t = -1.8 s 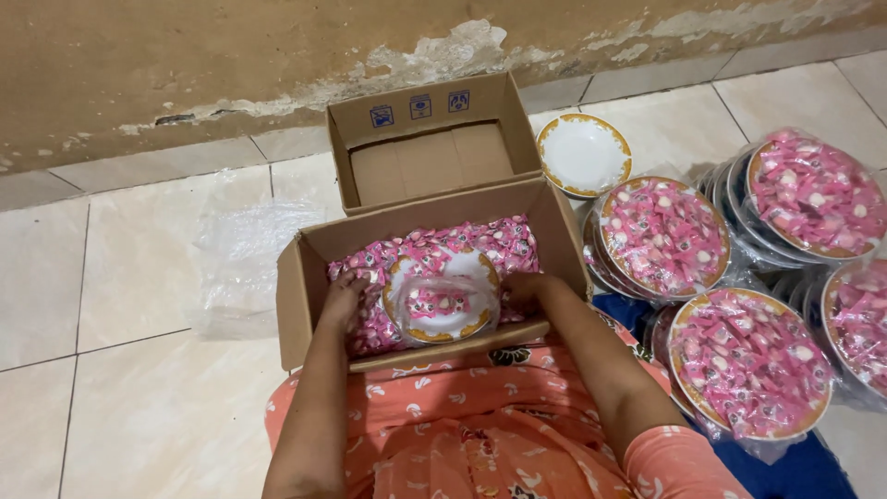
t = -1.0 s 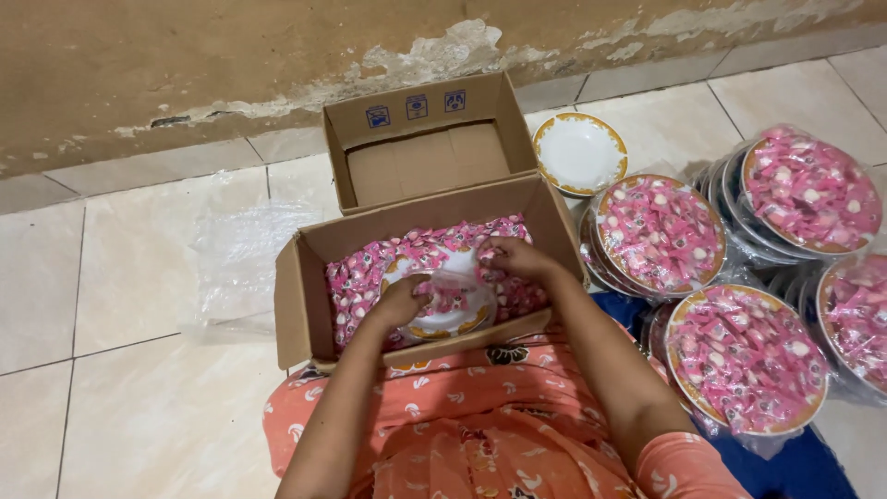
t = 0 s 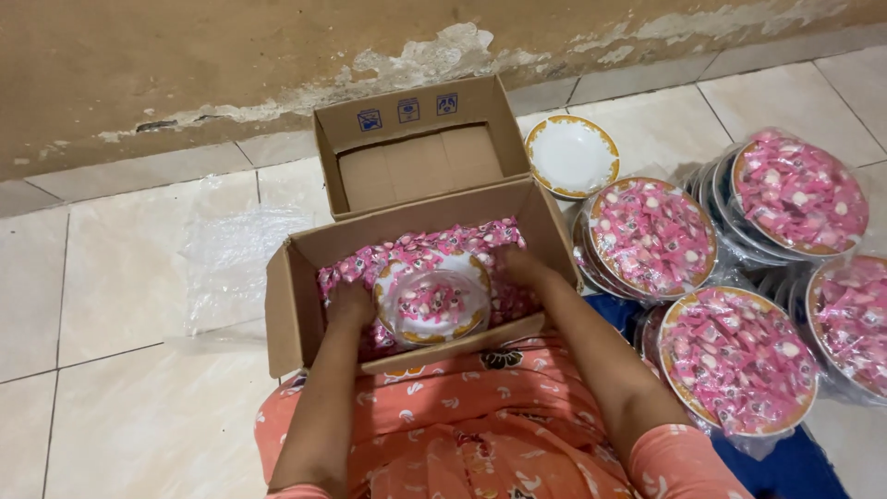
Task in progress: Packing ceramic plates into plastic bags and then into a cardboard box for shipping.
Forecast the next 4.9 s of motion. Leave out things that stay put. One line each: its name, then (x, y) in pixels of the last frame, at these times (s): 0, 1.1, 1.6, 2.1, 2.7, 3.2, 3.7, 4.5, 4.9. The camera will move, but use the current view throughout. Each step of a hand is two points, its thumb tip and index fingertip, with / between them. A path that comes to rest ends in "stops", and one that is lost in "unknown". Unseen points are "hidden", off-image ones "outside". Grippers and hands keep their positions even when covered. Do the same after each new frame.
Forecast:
left hand: (375, 309)/(363, 290) (373, 284)/(373, 276) (424, 307)/(424, 278) (382, 287)/(377, 263) (365, 337)/(370, 332) (376, 362)/(378, 346) (373, 328)/(375, 318) (427, 306)/(431, 262) (379, 276)/(370, 256)
right hand: (494, 270)/(490, 259) (504, 262)/(505, 261) (474, 265)/(470, 264) (463, 265)/(455, 263) (500, 309)/(494, 299) (499, 260)/(498, 252) (509, 243)/(513, 236) (451, 290)/(441, 277) (500, 270)/(494, 261)

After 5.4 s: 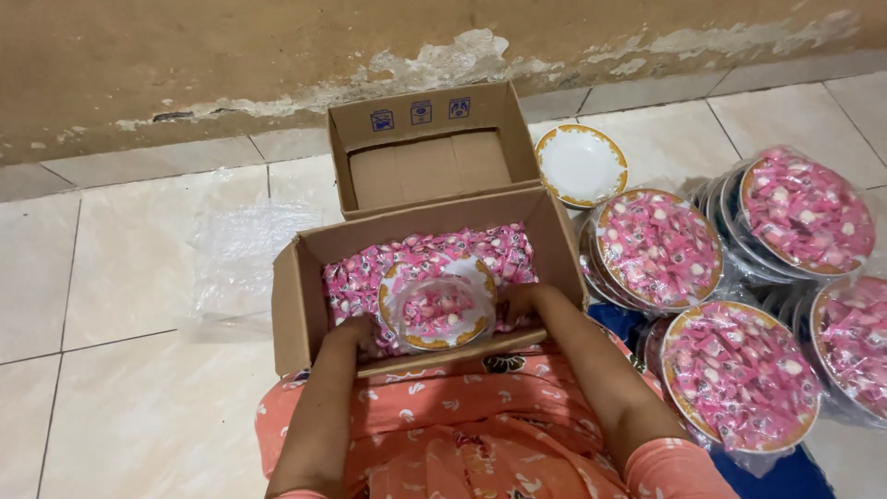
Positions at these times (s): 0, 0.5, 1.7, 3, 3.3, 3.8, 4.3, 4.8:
left hand: (375, 357)/(375, 339) (363, 318)/(365, 308) (371, 347)/(365, 333) (414, 297)/(408, 298) (438, 300)/(432, 293) (376, 336)/(373, 328) (390, 358)/(382, 343) (385, 351)/(378, 340)
right hand: (507, 332)/(495, 319) (509, 272)/(506, 268) (494, 287)/(488, 272) (503, 292)/(494, 288) (503, 282)/(493, 275) (453, 290)/(446, 277) (484, 270)/(477, 259) (509, 335)/(500, 318)

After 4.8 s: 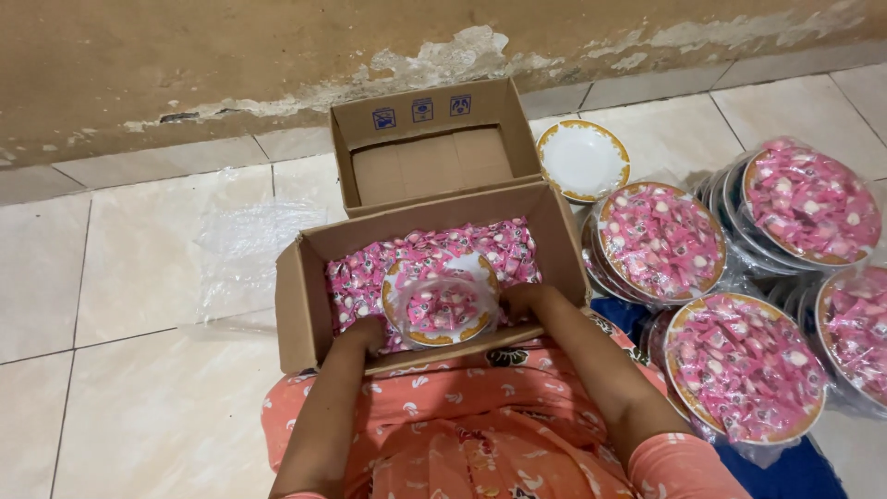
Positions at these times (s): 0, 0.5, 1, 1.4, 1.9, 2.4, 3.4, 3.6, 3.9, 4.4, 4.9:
left hand: (388, 347)/(381, 337) (383, 352)/(380, 347) (378, 312)/(377, 304) (421, 312)/(427, 301) (415, 308)/(424, 286) (407, 324)/(409, 315) (406, 323)/(409, 310) (404, 323)/(408, 309) (406, 325)/(407, 306) (403, 326)/(405, 307) (386, 278)/(396, 258)
right hand: (511, 331)/(502, 315) (509, 322)/(508, 313) (515, 275)/(515, 273) (498, 265)/(497, 260) (481, 279)/(475, 272) (433, 332)/(427, 325) (428, 313)/(423, 307) (431, 308)/(419, 296) (445, 325)/(423, 310) (478, 251)/(470, 248) (447, 264)/(432, 251)

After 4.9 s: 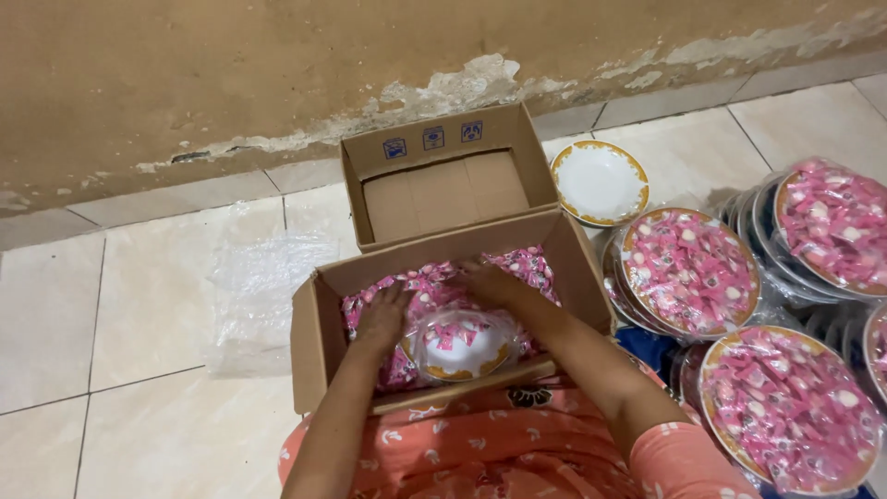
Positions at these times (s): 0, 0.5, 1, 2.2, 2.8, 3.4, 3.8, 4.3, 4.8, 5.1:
left hand: (403, 316)/(412, 294) (419, 302)/(413, 284) (392, 356)/(394, 339) (391, 348)/(389, 330) (396, 334)/(391, 316) (455, 349)/(463, 315) (398, 339)/(388, 327) (395, 365)/(391, 362) (388, 333)/(382, 328) (393, 325)/(390, 333)
right hand: (465, 300)/(450, 286) (454, 283)/(452, 272) (529, 315)/(518, 300) (539, 321)/(530, 315) (484, 333)/(467, 330) (534, 308)/(525, 299) (538, 342)/(537, 329) (543, 345)/(543, 340) (535, 293)/(533, 289) (531, 300)/(528, 295)

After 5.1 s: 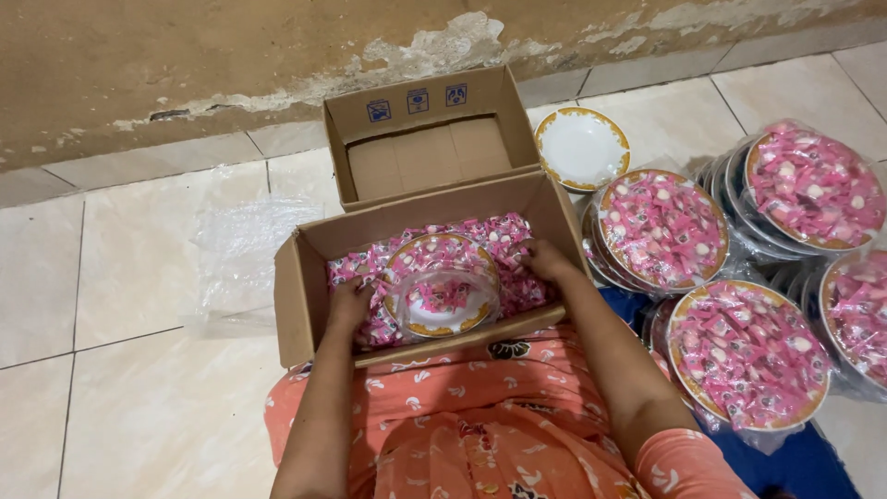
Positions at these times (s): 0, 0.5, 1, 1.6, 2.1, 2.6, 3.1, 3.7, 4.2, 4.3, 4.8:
left hand: (377, 285)/(374, 293) (380, 275)/(377, 282) (436, 293)/(434, 288) (392, 326)/(384, 315) (382, 344)/(382, 325) (374, 312)/(368, 312) (394, 297)/(396, 300) (436, 309)/(432, 282) (374, 309)/(367, 301) (376, 337)/(373, 324) (377, 320)/(378, 316)
right hand: (512, 263)/(509, 258) (488, 263)/(480, 255) (471, 291)/(455, 287) (509, 297)/(493, 280) (520, 296)/(510, 293) (514, 270)/(511, 260) (509, 261)/(507, 249) (474, 299)/(462, 286) (497, 264)/(489, 251) (513, 286)/(501, 263) (515, 297)/(513, 286)

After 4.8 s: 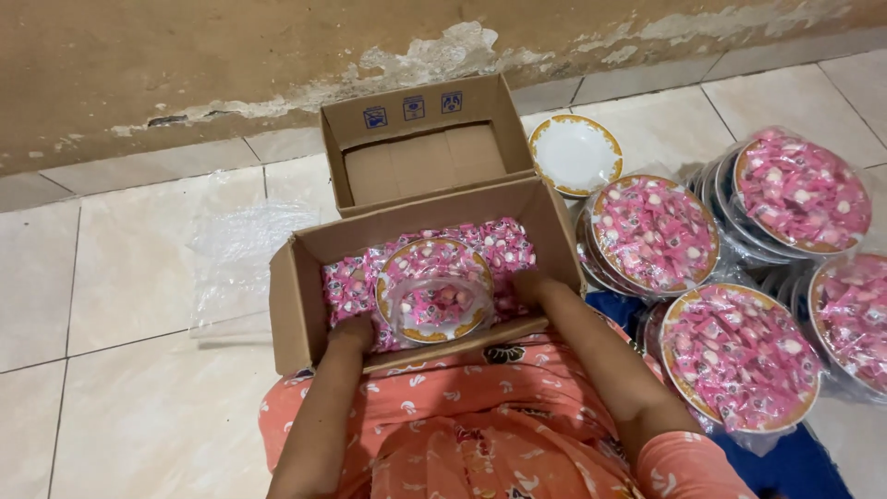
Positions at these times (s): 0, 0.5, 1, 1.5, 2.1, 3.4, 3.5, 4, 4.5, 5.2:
left hand: (370, 323)/(371, 319) (374, 345)/(377, 338) (373, 310)/(365, 288) (413, 302)/(416, 287) (382, 292)/(377, 283) (364, 313)/(364, 311) (363, 305)/(365, 302) (366, 348)/(363, 329) (369, 318)/(365, 314) (430, 309)/(429, 294)
right hand: (508, 300)/(506, 290) (509, 308)/(503, 300) (511, 274)/(508, 265) (498, 270)/(489, 263) (469, 292)/(454, 285) (507, 265)/(503, 256) (505, 260)/(504, 253) (503, 270)/(503, 263) (502, 267)/(501, 260) (473, 295)/(461, 284)

